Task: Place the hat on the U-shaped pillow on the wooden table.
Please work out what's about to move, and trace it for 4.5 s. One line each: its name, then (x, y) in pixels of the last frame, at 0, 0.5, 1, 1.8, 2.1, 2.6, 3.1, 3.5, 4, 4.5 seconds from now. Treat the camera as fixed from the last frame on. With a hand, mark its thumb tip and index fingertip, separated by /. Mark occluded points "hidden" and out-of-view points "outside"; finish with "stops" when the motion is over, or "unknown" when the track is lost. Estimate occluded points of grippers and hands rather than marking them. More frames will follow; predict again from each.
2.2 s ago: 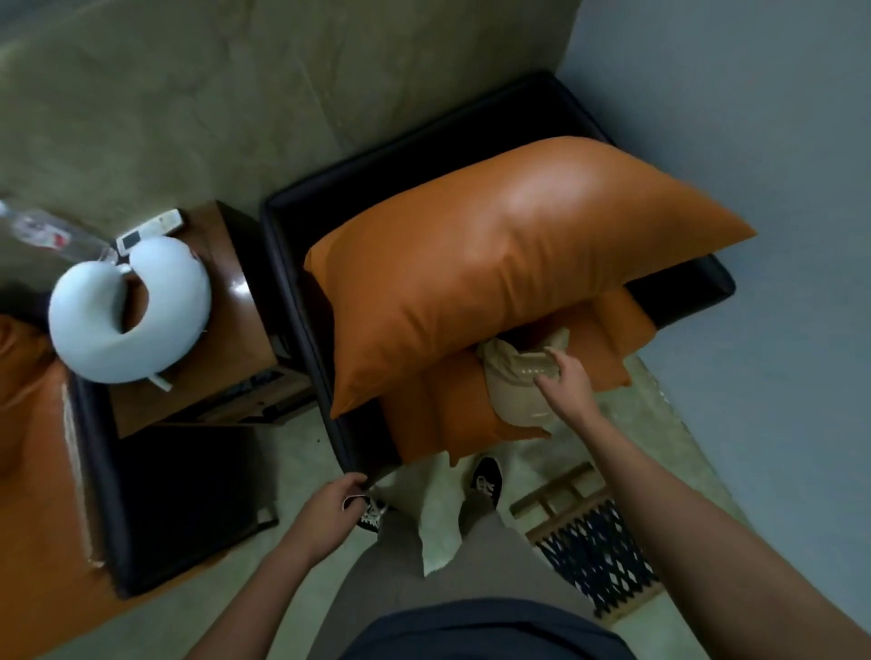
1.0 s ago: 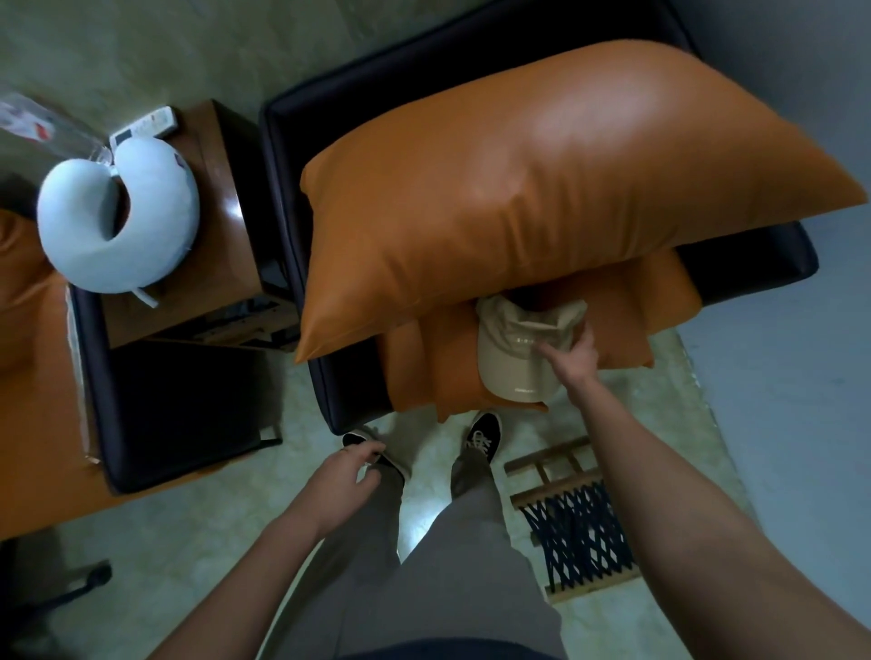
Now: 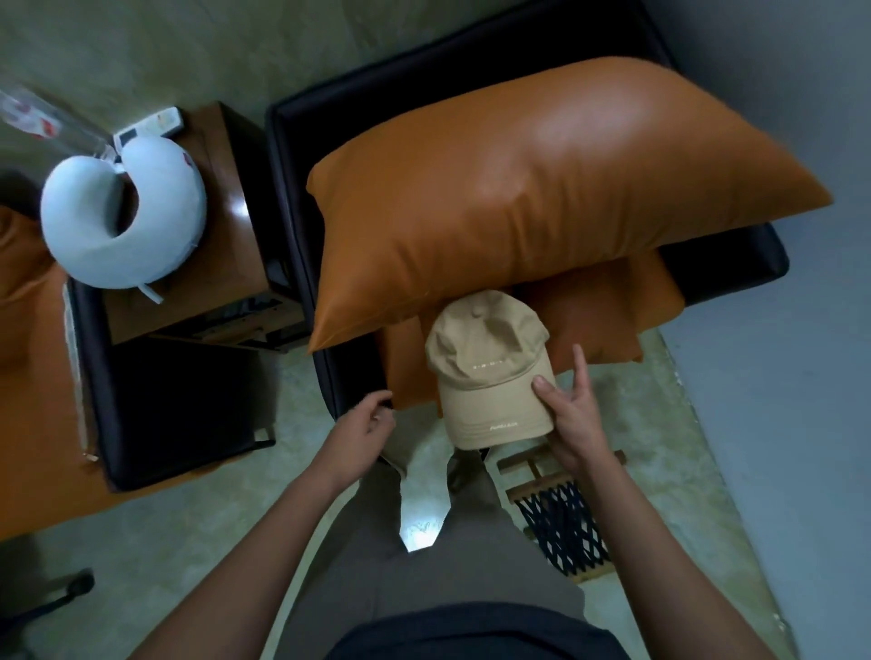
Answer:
beige baseball cap: (490, 370) (399, 433) (188, 472) outside outside outside outside outside outside (25, 212)
left hand: (393, 411)/(393, 391) (321, 410)/(314, 387) (97, 476)/(67, 421) outside outside outside outside outside outside outside
right hand: (529, 386)/(573, 346) (446, 444)/(470, 363) (204, 387)/(221, 346) outside outside outside outside outside outside (15, 132)/(19, 141)

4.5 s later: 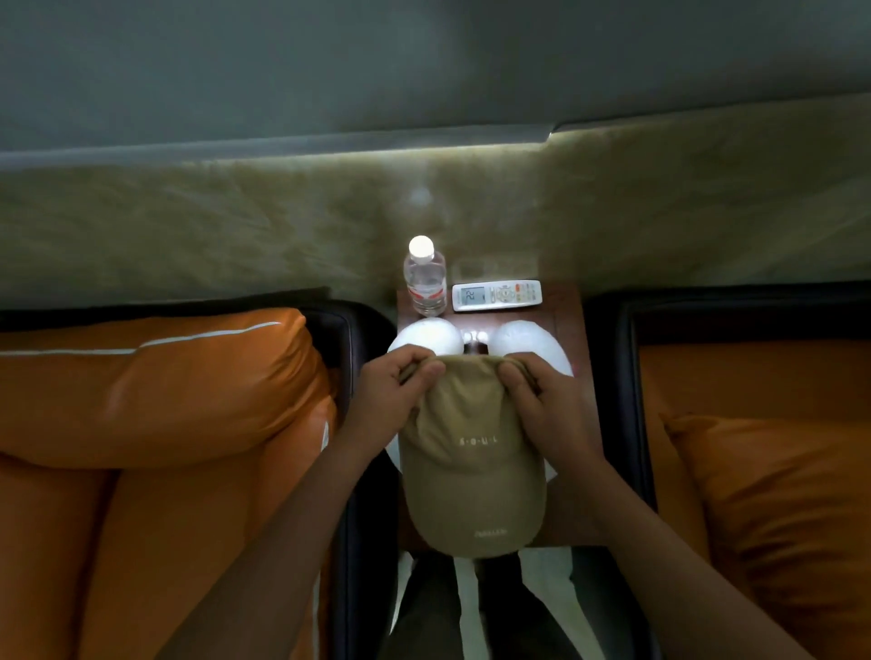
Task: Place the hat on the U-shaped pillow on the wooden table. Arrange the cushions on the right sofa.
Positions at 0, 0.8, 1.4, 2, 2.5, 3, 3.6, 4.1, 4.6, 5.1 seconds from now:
beige baseball cap: (472, 456) (472, 386) (477, 359) stops
large orange leather cushion: (789, 524) (789, 524) (789, 524) (789, 524) (789, 524) (789, 524) outside (870, 484) (787, 395) (813, 400)
left hand: (436, 367)/(438, 369) (439, 398)/(407, 354) (448, 513)/(450, 477) outside/(604, 618) outside outside outside outside outside/(843, 371) outside/(863, 417)
right hand: (507, 366)/(496, 369) (507, 383)/(538, 351) (523, 550)/(540, 512) outside outside outside outside outside outside outside

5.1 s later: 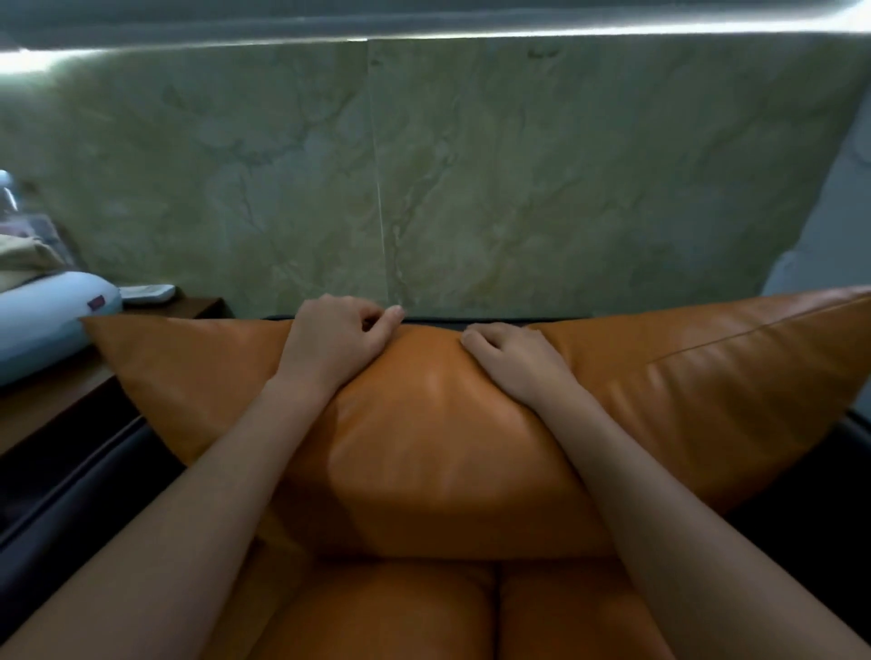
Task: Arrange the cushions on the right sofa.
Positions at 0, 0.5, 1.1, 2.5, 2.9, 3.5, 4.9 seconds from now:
large orange leather cushion: (470, 429) (483, 422) (488, 389) (487, 399) (487, 421) stops
small orange leather cushion: (388, 612) (388, 612) (388, 612) (388, 612) (388, 612) outside outside
left hand: (401, 305)/(382, 334) (436, 446)/(384, 366) (425, 336)/(393, 287) (302, 314)/(288, 295) (328, 533)/(318, 470) outside unknown
right hand: (467, 331)/(463, 336) (476, 454)/(509, 373) (480, 377)/(514, 320) (655, 307)/(666, 282) (600, 455)/(642, 400) outside outside

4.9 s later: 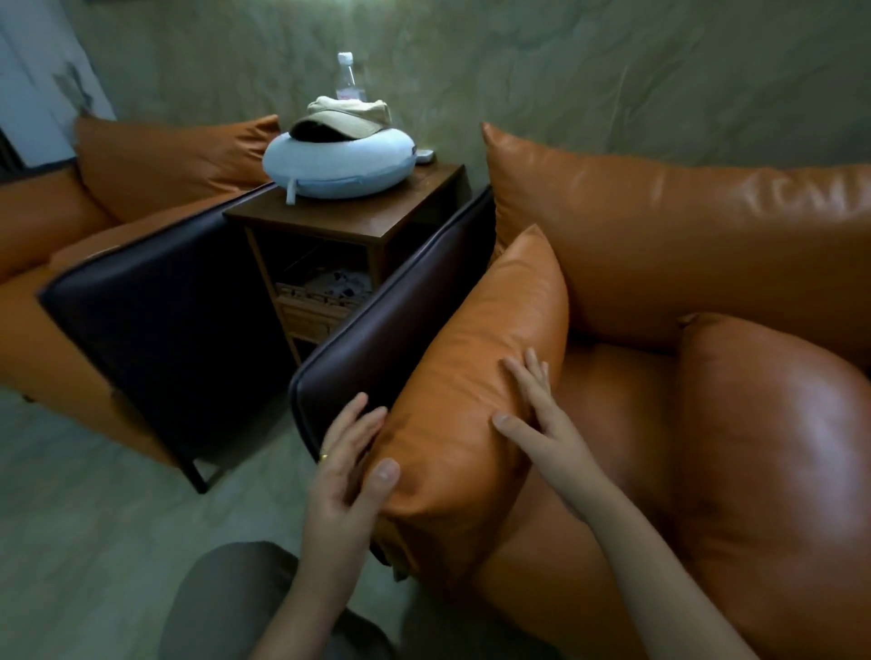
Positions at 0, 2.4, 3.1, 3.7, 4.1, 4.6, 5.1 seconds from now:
large orange leather cushion: (701, 245) (701, 245) (701, 245) (701, 245) (701, 245) (693, 256) (690, 261)
small orange leather cushion: (470, 401) (517, 286) stops
small orange leather cushion: (778, 476) outside outside outside outside stops
left hand: (407, 463)/(396, 408) outside outside outside outside/(855, 371) (675, 180)/(670, 159) (646, 171)/(630, 154)
right hand: (487, 413)/(500, 357) outside outside outside outside (717, 175)/(720, 151) (734, 179)/(737, 165)

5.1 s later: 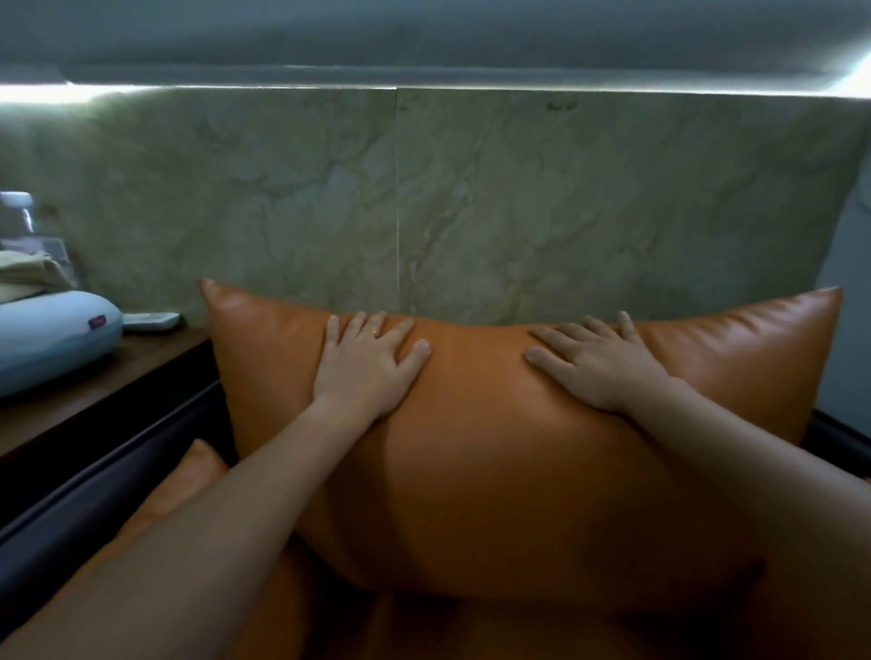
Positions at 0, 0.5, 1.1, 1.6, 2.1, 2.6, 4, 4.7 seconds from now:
large orange leather cushion: (514, 449) (503, 448) (511, 455) (468, 451) (471, 447) (483, 460) (503, 448) (517, 445)
left hand: (424, 340)/(409, 315) (340, 326)/(322, 309) (268, 340)/(242, 309) (306, 346)/(304, 312) (235, 342)/(203, 320) (464, 441)/(453, 371) (470, 517)/(413, 439) (438, 575)/(413, 488)
right hand: (532, 347)/(534, 324) (665, 325)/(673, 314) (723, 346)/(752, 321) (328, 378)/(336, 339) (535, 383)/(548, 343) (546, 455)/(563, 392) (560, 511)/(632, 439) (559, 556)/(630, 481)

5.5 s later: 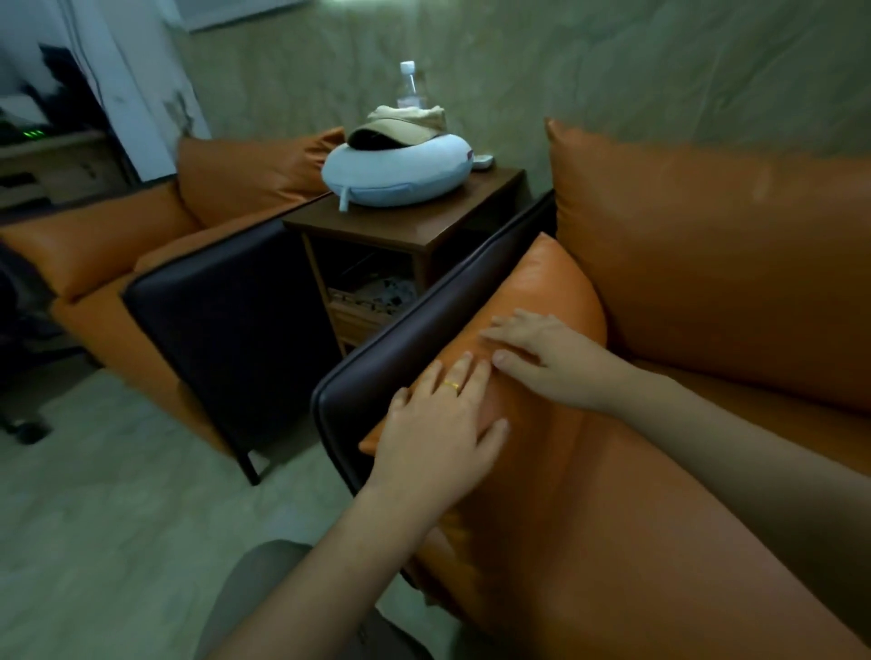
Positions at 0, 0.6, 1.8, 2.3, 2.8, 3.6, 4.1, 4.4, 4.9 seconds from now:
small orange leather cushion: (497, 395) (495, 391) (511, 392) (519, 384) (542, 348) (532, 345) (528, 385) (523, 391) (551, 381)
left hand: (512, 414)/(487, 348) (490, 416)/(436, 352) (470, 478)/(466, 400) (482, 478)/(469, 402) (515, 416)/(509, 352) (501, 421)/(498, 355) (495, 446)/(497, 354) (556, 449)/(558, 365) outside
right hand: (494, 352)/(479, 325) (502, 314)/(487, 296) (493, 478)/(543, 430) (467, 492)/(535, 453) (502, 434)/(553, 395) (530, 403)/(552, 378) (545, 438)/(561, 396) (624, 509)/(627, 448) outside

